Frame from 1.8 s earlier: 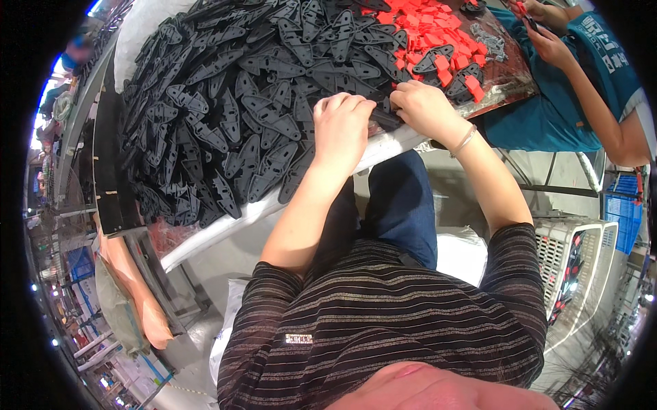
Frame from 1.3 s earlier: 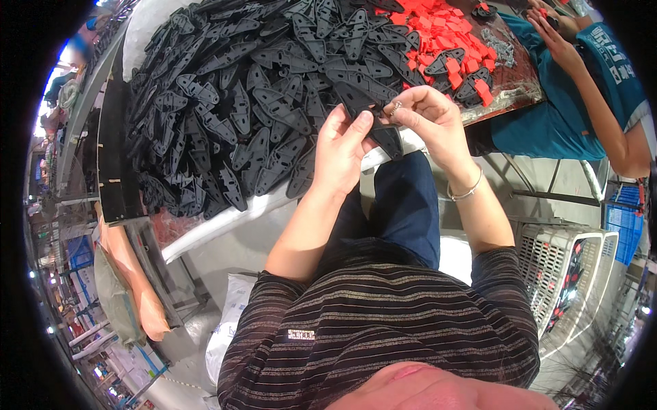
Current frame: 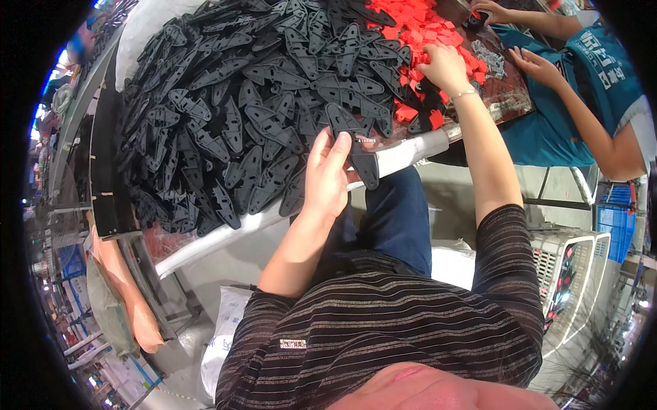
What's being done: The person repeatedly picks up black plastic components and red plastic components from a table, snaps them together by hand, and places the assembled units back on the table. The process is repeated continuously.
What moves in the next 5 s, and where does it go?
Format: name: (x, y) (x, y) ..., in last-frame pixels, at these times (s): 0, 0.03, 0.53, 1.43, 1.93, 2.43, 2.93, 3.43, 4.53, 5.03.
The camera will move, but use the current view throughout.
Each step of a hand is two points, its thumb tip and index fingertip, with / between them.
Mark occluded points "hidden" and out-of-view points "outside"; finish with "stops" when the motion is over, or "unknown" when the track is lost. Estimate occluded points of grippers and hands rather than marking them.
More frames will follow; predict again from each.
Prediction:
black plastic plate: (353, 145) (353, 143) (345, 141) (345, 145) (349, 142) (382, 158) (400, 114) (422, 69) stops
red plastic clip: (423, 57) (423, 57) (406, 107) (379, 160) (369, 154) (385, 169) (418, 112) (430, 69) stops
black plastic plate: hidden hidden hidden hidden hidden hidden hidden (298, 194) (321, 151) (365, 133)
left hand: (343, 132)/(351, 126) (342, 131)/(350, 126) (351, 142)/(347, 126) (362, 153)/(348, 127) (370, 158)/(355, 131) (389, 172)/(373, 136) (385, 160)/(366, 124) (311, 206)/(298, 180) (339, 153)/(333, 135) (373, 141)/(362, 139)
right hand: (423, 58)/(426, 48) (423, 57)/(426, 47) (418, 105)/(412, 88) (386, 159)/(383, 149) (378, 155)/(376, 139) (385, 128)/(380, 133) (417, 79)/(418, 72) (493, 78)/(494, 73) (389, 133)/(390, 127) (384, 142)/(384, 136)

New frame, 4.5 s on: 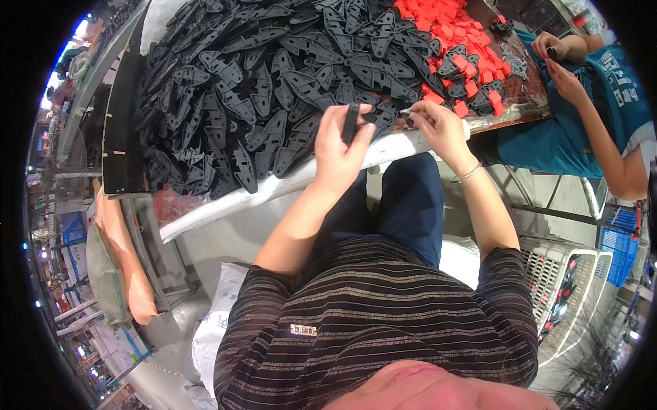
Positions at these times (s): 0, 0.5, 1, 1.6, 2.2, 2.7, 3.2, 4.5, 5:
black plastic plate: (350, 123) (394, 111) (394, 104) (376, 125) (383, 121) (387, 124) (403, 111) (389, 96) (384, 116)
red plastic clip: hidden hidden hidden hidden hidden hidden hidden (459, 83) (406, 123)
small metal spring: (406, 112) (408, 117) (411, 124) (418, 113) (396, 127) (395, 135) hidden (396, 108) (396, 120)
left hand: (367, 127)/(363, 109) (400, 122)/(389, 119) (402, 115)/(394, 126) (377, 117)/(388, 106) (383, 126)/(385, 109) (388, 135)/(385, 114) (390, 141)/(388, 120) (391, 117)/(381, 104) (394, 138)/(384, 117)
right hand: (415, 117)/(416, 112) (410, 125)/(411, 118) (419, 135)/(419, 129) (422, 119)/(423, 113) (404, 135)/(408, 129) (402, 137)/(405, 132) (401, 138)/(407, 125) (461, 78)/(468, 82) (421, 112)/(415, 116)

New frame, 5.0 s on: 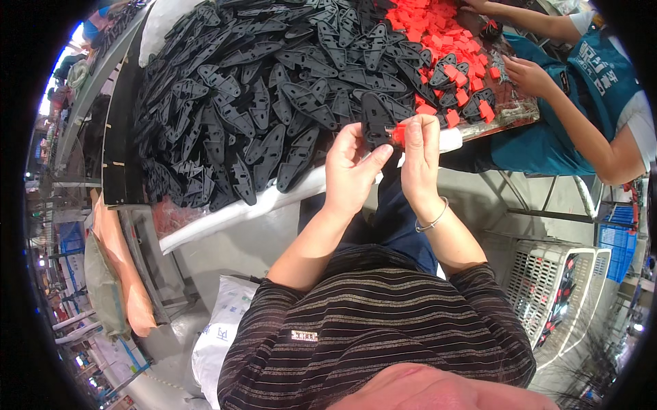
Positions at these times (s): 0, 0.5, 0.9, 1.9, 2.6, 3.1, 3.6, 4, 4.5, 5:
black plastic plate: (377, 128) (370, 126) (398, 139) (446, 87) (439, 66) stops
red plastic clip: (398, 134) (386, 138) (410, 163) (460, 82) (444, 60) stops
black plastic plate: hidden hidden hidden hidden (294, 138) (325, 147) (351, 149) (358, 144) (377, 134) (370, 130)
small metal spring: hidden hidden hidden hidden hidden hidden (365, 151) (369, 154) (386, 143) (380, 131)
left hand: (388, 149)/(377, 129) (384, 144)/(373, 120) (403, 165)/(392, 125) (338, 153)/(331, 123) (296, 155)/(284, 135) (324, 150)/(326, 141) (351, 152)/(353, 138) (360, 146)/(363, 133) (376, 141)/(380, 128) (366, 126)/(373, 120)
right hand: (412, 122)/(408, 127) (392, 133)/(394, 135) (434, 110)/(397, 90) (460, 57)/(468, 52) (405, 139)/(407, 133) (405, 135)/(404, 132) (375, 150)/(374, 144) (374, 154)/(390, 144) (388, 148)/(400, 136) (487, 78)/(479, 65)

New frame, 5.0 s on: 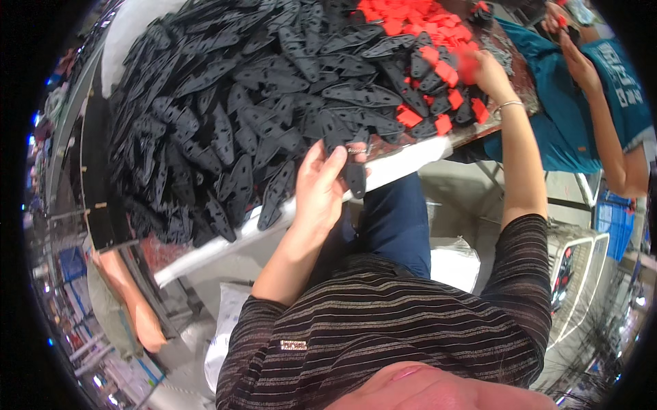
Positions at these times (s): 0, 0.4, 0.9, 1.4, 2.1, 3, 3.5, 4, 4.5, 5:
black plastic plate: (343, 152) (343, 154) (343, 165) (331, 163) (320, 160) (337, 156) (340, 162) (370, 187) (367, 153) (415, 55)
red plastic clip: hidden (467, 51) (476, 45) (372, 151) (349, 155) (361, 168) (362, 177) (381, 192) (375, 170) (425, 54)
left hand: (338, 148)/(346, 138) (339, 158)/(344, 143) (341, 169)/(344, 151) (331, 167)/(332, 152) (332, 171)/(330, 154) (347, 177)/(343, 156) (359, 195)/(350, 169) (382, 208)/(377, 165) (371, 177)/(375, 166) (287, 190)/(275, 175)
right hand: (476, 65)/(466, 51) (460, 57)/(465, 44) (479, 48)/(483, 48) (375, 159)/(373, 153) (347, 173)/(349, 163) (360, 171)/(371, 171) (359, 182)/(373, 182) (365, 150)/(356, 141) (368, 137)/(371, 120) (435, 40)/(443, 32)

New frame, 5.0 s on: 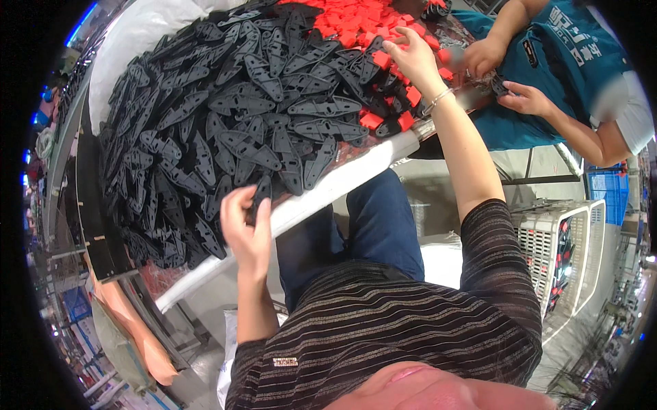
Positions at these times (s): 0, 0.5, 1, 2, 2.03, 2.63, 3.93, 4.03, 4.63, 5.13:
black plastic plate: (261, 197) (265, 200) (270, 203) (296, 204) (298, 202) (297, 179) (273, 200) (273, 199) (296, 187) (312, 196)
red plastic clip: hidden hidden hidden hidden hidden (426, 56) (317, 202) (316, 201) (323, 211) (337, 225)
small metal spring: hidden hidden hidden (307, 201) (310, 200) (309, 167) (291, 197) (290, 196) (311, 197) hidden
left hand: (268, 204)/(254, 191) (261, 217)/(246, 196) (267, 203)/(275, 195) (306, 210)/(304, 200) (308, 209)/(306, 199) (296, 175)/(304, 166) (295, 203)/(286, 194) (295, 204)/(286, 193) (311, 205)/(306, 181) (322, 207)/(308, 172)
right hand: (388, 44)/(396, 34) (470, 70)/(471, 65) (419, 94)/(420, 83) (316, 208)/(317, 202) (318, 206)/(318, 200) (432, 58)/(428, 47) (314, 216)/(319, 206) (313, 217)/(320, 204) (315, 206)/(311, 172) (312, 192)/(296, 174)

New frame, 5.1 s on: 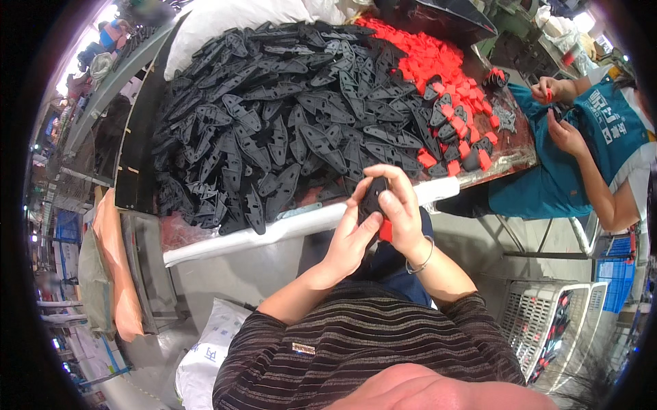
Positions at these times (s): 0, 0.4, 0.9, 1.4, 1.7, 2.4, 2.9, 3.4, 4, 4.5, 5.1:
black plastic plate: (374, 201) (378, 204) (384, 201) (383, 200) (367, 196) (371, 203) (382, 207) (386, 206) (445, 116) (433, 82) (433, 82)
red plastic clip: (386, 231) (388, 219) (398, 222) (397, 216) (383, 208) (383, 222) (393, 226) (388, 213) (453, 117) (435, 85) (435, 85)
black plastic plate: hidden hidden hidden hidden hidden hidden hidden hidden (354, 178) (351, 177) (333, 177)
left hand: (376, 214)/(371, 183) (394, 227)/(379, 182) (400, 225)/(387, 184) (396, 217)/(382, 178) (374, 200)/(371, 186) (379, 212)/(371, 194) (402, 233)/(386, 191) (393, 222)/(384, 185) (337, 178)/(327, 159) (335, 185)/(327, 170) (332, 179)/(341, 175)
right hand: (382, 193)/(371, 176) (398, 180)/(376, 171) (424, 180)/(383, 164) (406, 178)/(383, 160) (388, 205)/(391, 208) (383, 221)/(394, 221) (412, 205)/(391, 161) (401, 171)/(391, 179) (448, 126)/(455, 117) (350, 188)/(362, 154) (390, 183)/(391, 174)

